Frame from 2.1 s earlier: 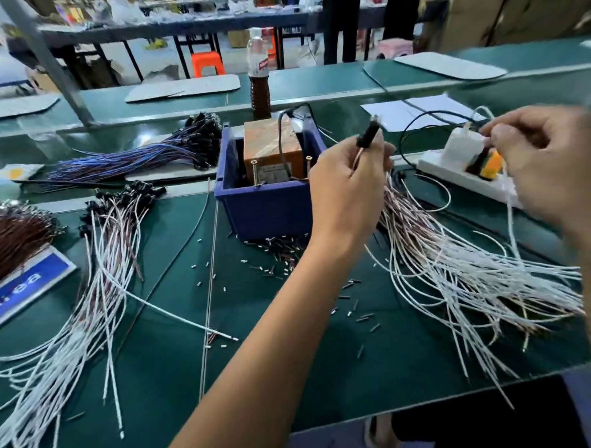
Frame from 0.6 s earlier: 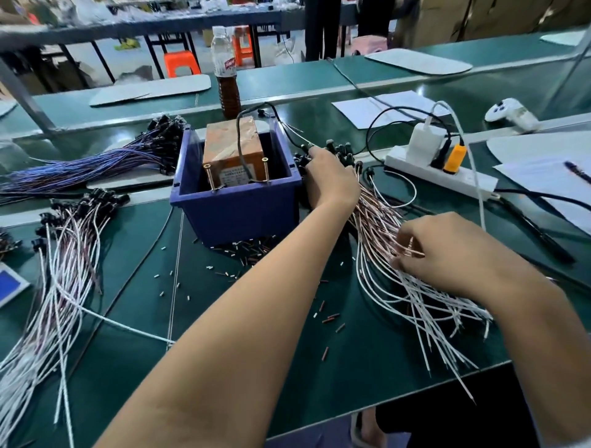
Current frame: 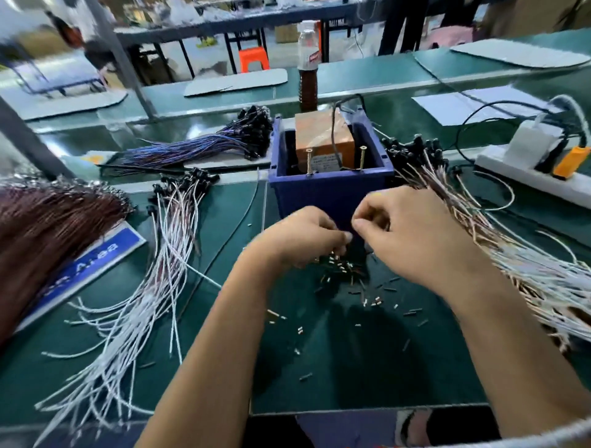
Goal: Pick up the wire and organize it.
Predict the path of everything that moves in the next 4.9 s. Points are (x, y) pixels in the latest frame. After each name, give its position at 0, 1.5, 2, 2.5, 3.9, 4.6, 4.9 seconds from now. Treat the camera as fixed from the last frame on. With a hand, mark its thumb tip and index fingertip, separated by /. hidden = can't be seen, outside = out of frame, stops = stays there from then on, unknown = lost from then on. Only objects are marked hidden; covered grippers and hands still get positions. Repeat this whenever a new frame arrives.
white and brown wire with black bulb socket: hidden (252, 227) (246, 236) hidden (319, 209) (331, 217) (329, 219)
white and brown wire with black bulb socket: hidden (217, 272) (222, 287) stops
left hand: (348, 237)/(338, 255) (250, 250)/(241, 247) (163, 159)/(164, 188) (218, 133)/(261, 176) (313, 217)/(308, 205) (327, 224)/(327, 228) (324, 226)/(323, 233)
right hand: (356, 221)/(355, 229) (244, 187)/(236, 209) (248, 186)/(235, 202) unknown

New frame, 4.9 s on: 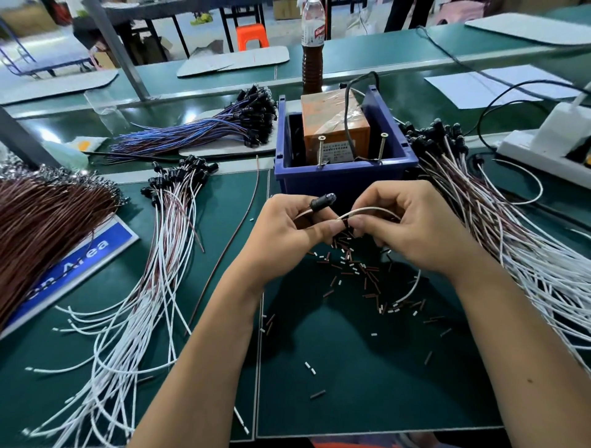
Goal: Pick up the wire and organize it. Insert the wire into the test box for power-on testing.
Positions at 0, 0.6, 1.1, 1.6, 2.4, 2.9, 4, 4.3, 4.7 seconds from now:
white and brown wire with black bulb socket: (345, 215) (325, 229) (343, 241) (280, 217) (281, 216) (333, 230) (341, 203) (343, 192) (314, 254)
left hand: (339, 224)/(337, 231) (329, 219)/(338, 231) (345, 234)/(357, 231) (268, 163)/(279, 199) (254, 166)/(274, 191) (356, 195)/(342, 187) (347, 204)/(337, 201) (336, 196)/(324, 199) (339, 201)/(333, 203)
right hand: (350, 224)/(354, 224) (441, 175)/(396, 175) (430, 169)/(399, 171) (325, 260)/(315, 233) (309, 240)/(311, 224) (345, 195)/(344, 199) (388, 164)/(354, 173) (411, 159)/(381, 162) (335, 208)/(355, 252)

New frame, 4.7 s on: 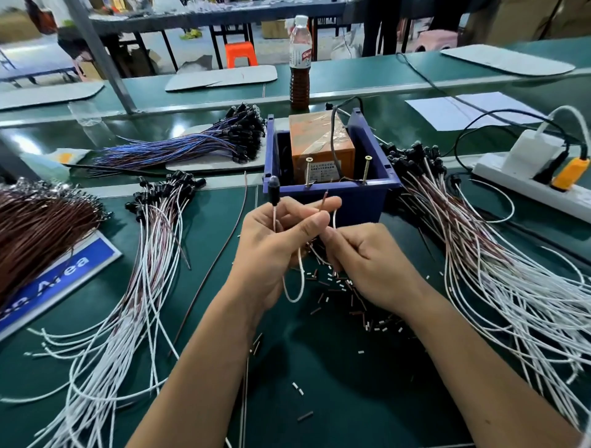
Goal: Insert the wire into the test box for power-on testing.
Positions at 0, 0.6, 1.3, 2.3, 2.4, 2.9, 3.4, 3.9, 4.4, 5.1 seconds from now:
white and brown wire with black bulb socket: (301, 272) (304, 270) (309, 224) (320, 220) (320, 220) (319, 219) (432, 220) (486, 153) (509, 135) (479, 221)
left hand: (325, 221)/(319, 224) (332, 225)/(319, 225) (299, 200)/(296, 201) (300, 192)/(300, 186) (300, 192)/(300, 187) (297, 192)/(299, 186) (426, 140)/(426, 143) (431, 52)/(491, 58) (427, 46)/(470, 75) (441, 173)/(447, 176)
right hand: (321, 226)/(341, 270) (312, 243)/(328, 270) (381, 189)/(382, 185) (385, 184)/(379, 174) (384, 184)/(378, 174) (382, 186)/(376, 176) (540, 145)/(534, 151) (487, 160)/(481, 191) (587, 187)/(586, 236) (496, 231)/(514, 232)

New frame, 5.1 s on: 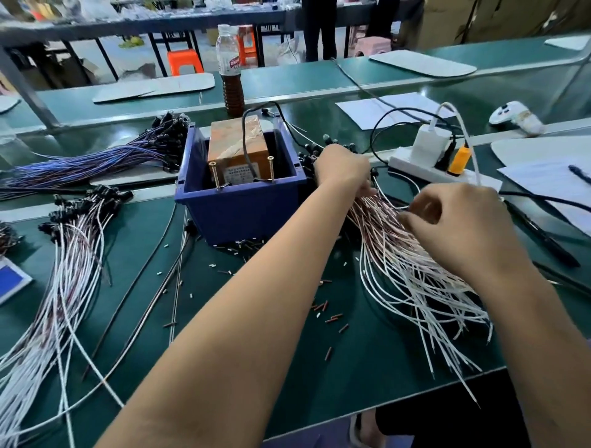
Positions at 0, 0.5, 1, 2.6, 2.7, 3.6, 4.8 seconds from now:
white and brown wire with black bulb socket: hidden hidden hidden (141, 157) (193, 185) (256, 240) (227, 218)
left hand: (353, 167)/(356, 170) (359, 171)/(348, 180) (198, 235)/(180, 243) unknown
right hand: (393, 214)/(407, 214) (341, 244)/(369, 189) (203, 259)/(207, 244) (190, 161)/(188, 151) (220, 175)/(223, 168) (266, 236)/(265, 233) (299, 191)/(298, 236)

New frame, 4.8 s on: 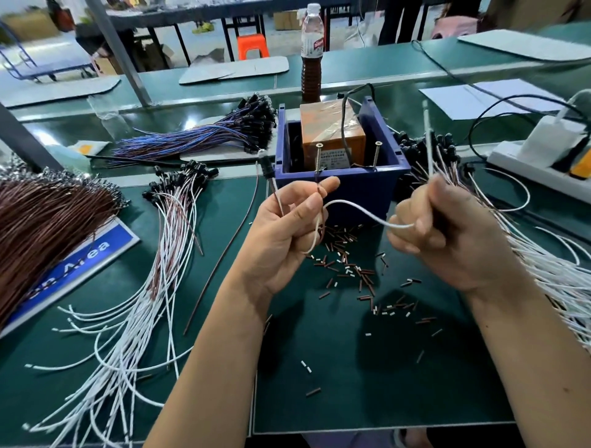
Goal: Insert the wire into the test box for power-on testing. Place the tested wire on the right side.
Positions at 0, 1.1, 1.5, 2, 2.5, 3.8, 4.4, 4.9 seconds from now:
white and brown wire with black bulb socket: (337, 202) (353, 267) (359, 230) (338, 210) (336, 195) (337, 194) (442, 194) outside
left hand: (329, 199)/(326, 196) (349, 243)/(350, 247) (344, 216)/(345, 217) (319, 197)/(318, 195) (310, 178)/(313, 180) (316, 176)/(319, 176) (391, 89)/(441, 123) outside
right hand: (423, 180)/(414, 229) (376, 196)/(365, 205) (348, 218)/(338, 221) (384, 196)/(382, 175) (387, 197)/(386, 162) (389, 202)/(381, 164) outside outside

